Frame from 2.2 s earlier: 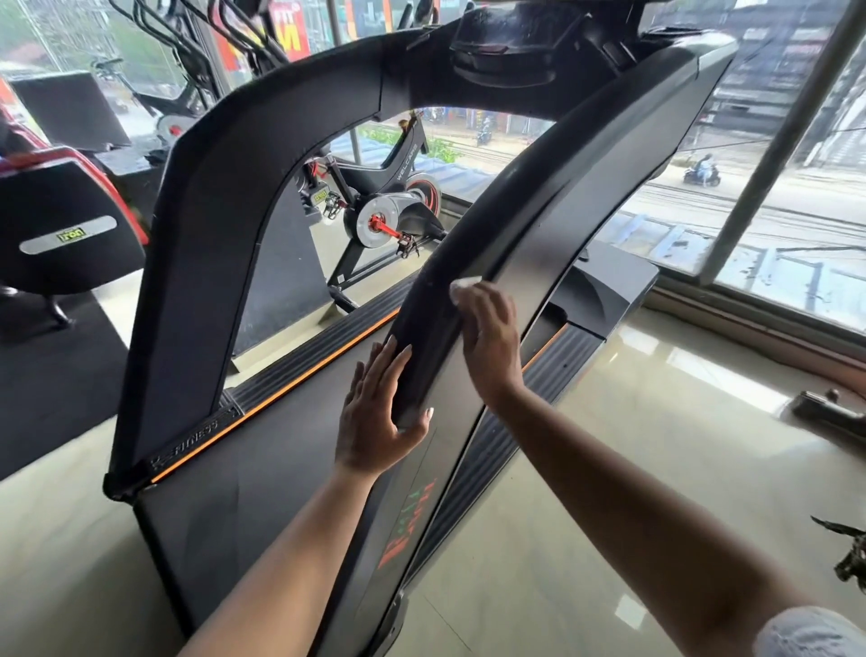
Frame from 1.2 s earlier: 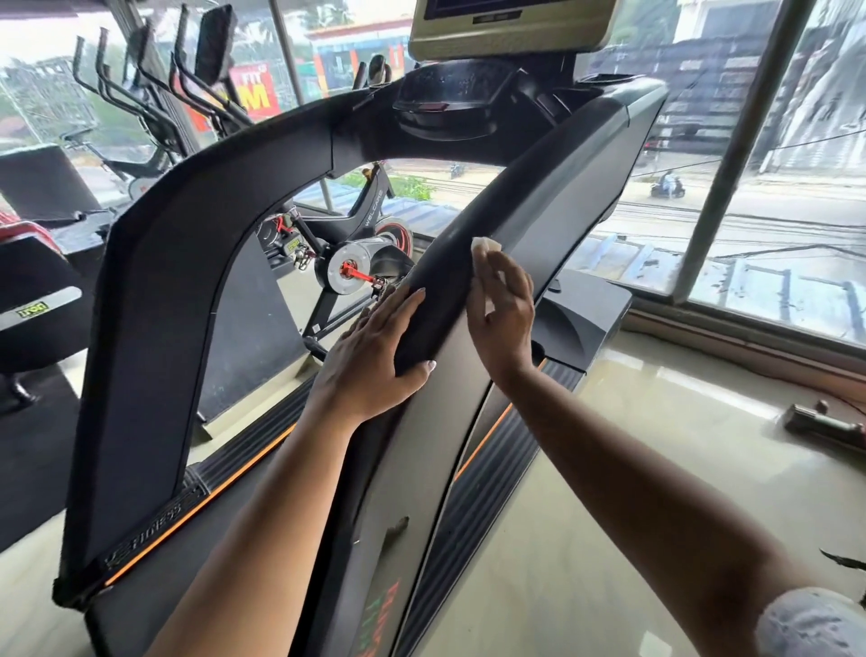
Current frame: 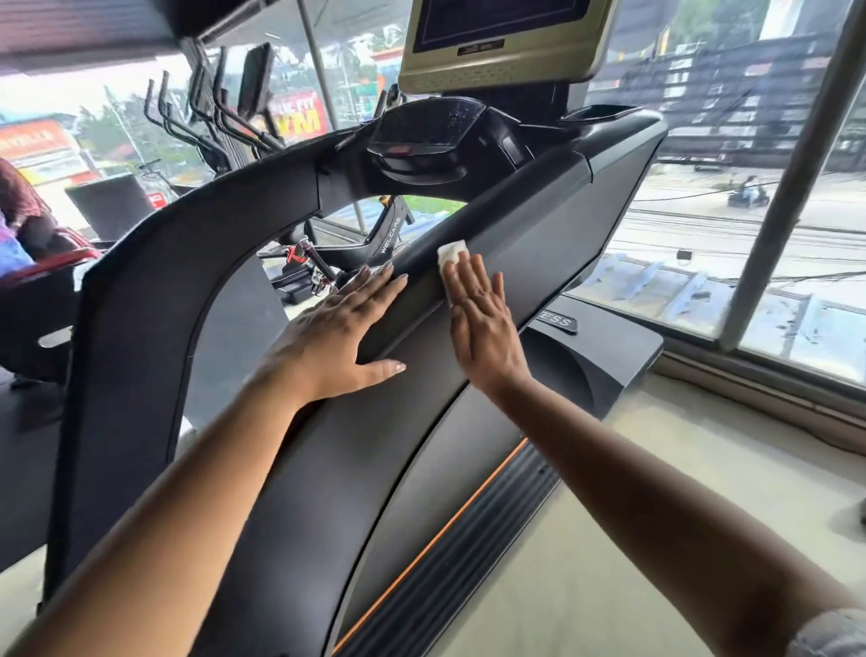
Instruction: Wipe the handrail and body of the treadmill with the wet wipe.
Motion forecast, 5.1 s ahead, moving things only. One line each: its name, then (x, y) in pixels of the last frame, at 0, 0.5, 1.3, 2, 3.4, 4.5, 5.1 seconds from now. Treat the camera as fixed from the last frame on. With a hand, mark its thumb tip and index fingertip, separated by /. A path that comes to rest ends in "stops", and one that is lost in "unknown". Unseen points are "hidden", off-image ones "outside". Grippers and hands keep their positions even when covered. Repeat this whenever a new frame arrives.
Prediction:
white wet wipe: (452, 253) (481, 233) (552, 179) (602, 135) (674, 137) (623, 169) (634, 163)
left hand: (406, 362)/(403, 267) (434, 318)/(447, 239) (506, 248)/(520, 188) (557, 216)/(569, 148) (627, 173)/(627, 125) (614, 163)/(617, 135) (612, 164)/(616, 135)
right hand: (458, 302)/(455, 264) (495, 271)/(488, 239) (562, 217)/(555, 188) (606, 170)/(601, 143) (653, 155)/(665, 140) (633, 189)/(626, 172) (632, 176)/(629, 170)

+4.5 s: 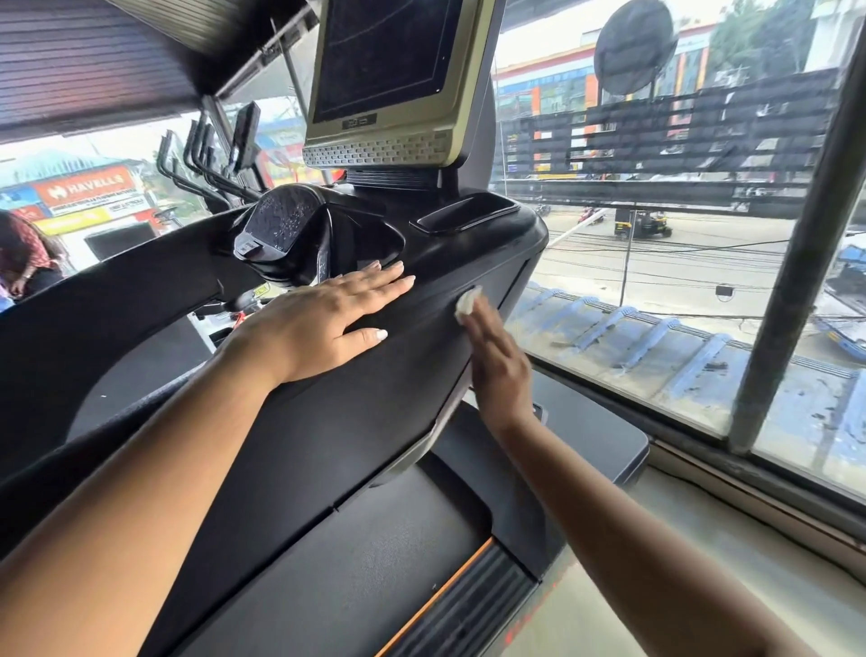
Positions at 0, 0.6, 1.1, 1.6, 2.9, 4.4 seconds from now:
white wet wipe: (467, 302) (477, 297) (485, 295) (403, 424) (342, 400) (417, 377)
left hand: (383, 331)/(412, 276) (383, 331)/(411, 275) (383, 330)/(407, 272) (381, 328)/(409, 273) (307, 368)/(338, 313) (181, 454)/(241, 385)
right hand: (483, 331)/(471, 307) (472, 318)/(473, 305) (491, 312)/(486, 295) (422, 429)/(408, 411) (360, 425)/(346, 392) (400, 451)/(415, 382)

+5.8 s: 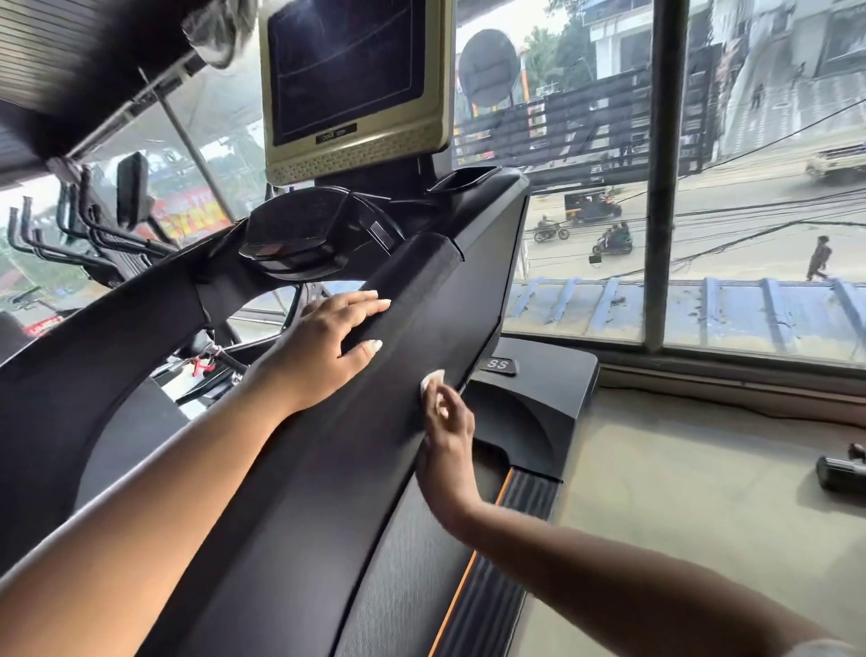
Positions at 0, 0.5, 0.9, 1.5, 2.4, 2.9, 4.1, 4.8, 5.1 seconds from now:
white wet wipe: (432, 382) (449, 332) (425, 345) (405, 351) (464, 315) (380, 408) (324, 456) (361, 470) (424, 401)
left hand: (378, 345)/(385, 307) (365, 361)/(375, 318) (363, 373)/(377, 312) (360, 370)/(372, 318) (357, 369)/(373, 319) (351, 373)/(367, 323) (268, 477)/(299, 404) stops
right hand: (441, 456)/(430, 386) (454, 385)/(453, 335) (425, 402)/(429, 348) (405, 394)/(411, 350) (453, 352)/(465, 315) (370, 461)/(384, 401) (299, 525)/(334, 450) (331, 525)/(368, 456) (405, 441)/(433, 397)

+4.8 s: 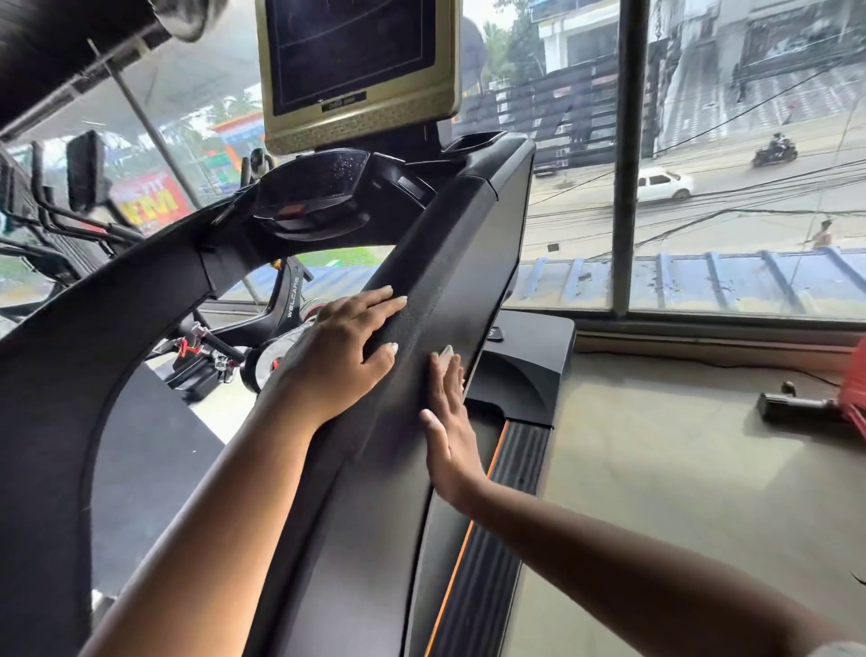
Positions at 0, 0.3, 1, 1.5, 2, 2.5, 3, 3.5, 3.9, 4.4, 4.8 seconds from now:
white wet wipe: (445, 356) (476, 315) (449, 351) (428, 343) (361, 486) (380, 463) (403, 448) (438, 411) (400, 494) (369, 592) (399, 497)
left hand: (395, 343)/(402, 297) (391, 343)/(402, 296) (356, 418)/(367, 357) (340, 440)/(349, 372) (340, 437)/(350, 371) (338, 434)/(349, 374) (335, 430)/(347, 378) (326, 426)/(337, 385) (313, 485)/(307, 421) (292, 532)/(284, 454) (293, 533)/(284, 456)
right hand: (428, 396)/(445, 349) (465, 345)/(480, 315) (430, 398)/(447, 351) (420, 393)/(435, 336) (353, 553)/(376, 457) (363, 541)/(387, 455) (389, 525)/(410, 450) (412, 463)/(440, 408) (381, 561)/(405, 484) (352, 656)/(370, 559) (365, 589)/(391, 506)

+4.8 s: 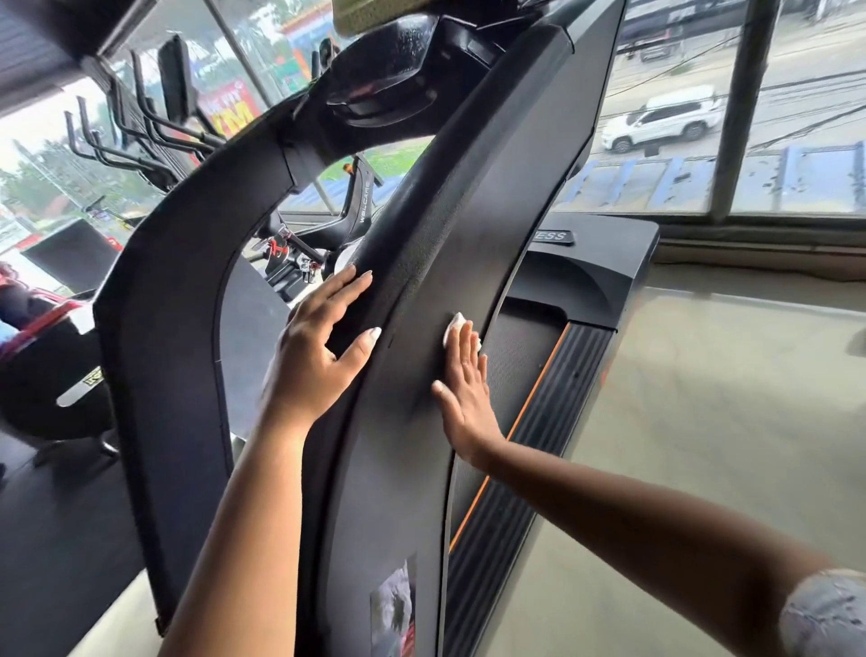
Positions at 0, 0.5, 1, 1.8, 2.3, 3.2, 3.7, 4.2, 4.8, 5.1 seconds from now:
white wet wipe: (456, 328) (434, 284) (422, 332) (371, 416) (389, 423) (451, 355) (415, 420) (438, 458) (402, 522) (429, 447)
left hand: (373, 329)/(364, 276) (368, 332)/(361, 281) (358, 367)/(355, 309) (321, 452)/(314, 400) (316, 454)/(309, 403) (336, 426)/(329, 365) (313, 432)/(307, 389) (319, 472)/(292, 424) (315, 549)/(286, 501) (315, 551)/(286, 503)
right hand: (427, 390)/(449, 336) (409, 331)/(438, 280) (400, 387)/(430, 327) (335, 497)/(377, 421) (354, 484)/(393, 420) (431, 395)/(458, 345) (411, 462)/(419, 406) (401, 518)/(436, 461) (359, 587)/(406, 517) (404, 490)/(436, 441)

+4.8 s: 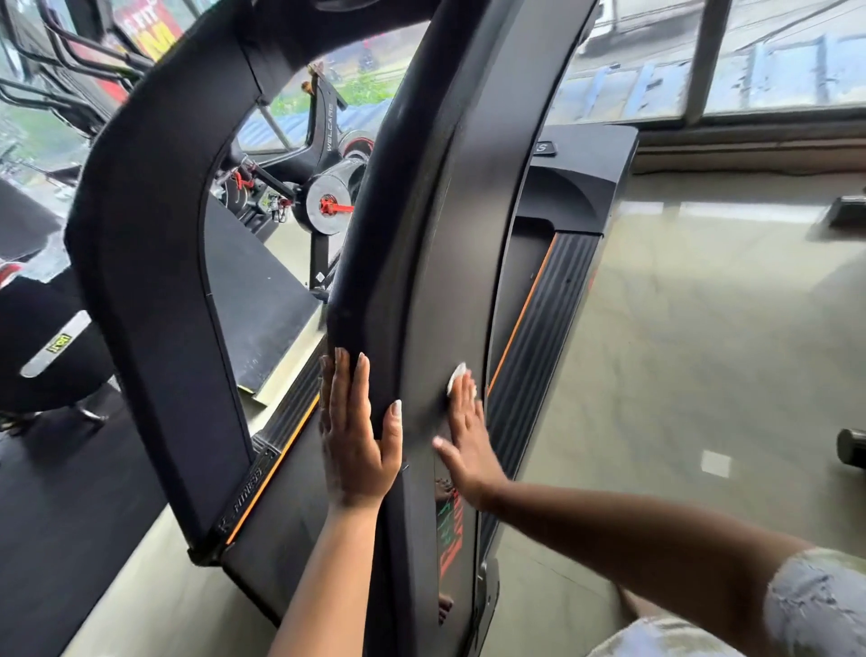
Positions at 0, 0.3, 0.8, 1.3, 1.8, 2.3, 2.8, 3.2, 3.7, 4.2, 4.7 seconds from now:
white wet wipe: (457, 377) (476, 307) (432, 380) (429, 391) (431, 424) (464, 413) (480, 396) (443, 433) (422, 469) (394, 480) outside
left hand: (393, 390)/(359, 350) (392, 394)/(360, 352) (389, 394)/(362, 351) (387, 419)/(364, 375) (392, 444)/(366, 400) (393, 446)/(369, 405) (392, 444)/(371, 402) (389, 443)/(368, 407) (381, 455)/(371, 405) (308, 526)/(310, 465) outside
right hand: (429, 431)/(457, 376) (456, 348)/(480, 304) (418, 422)/(442, 361) (420, 439)/(439, 384) (414, 466)/(439, 414) (445, 455)/(463, 410) (462, 416)/(479, 393) (424, 468)/(441, 421) (430, 478)/(418, 451) (413, 477)/(398, 479) outside

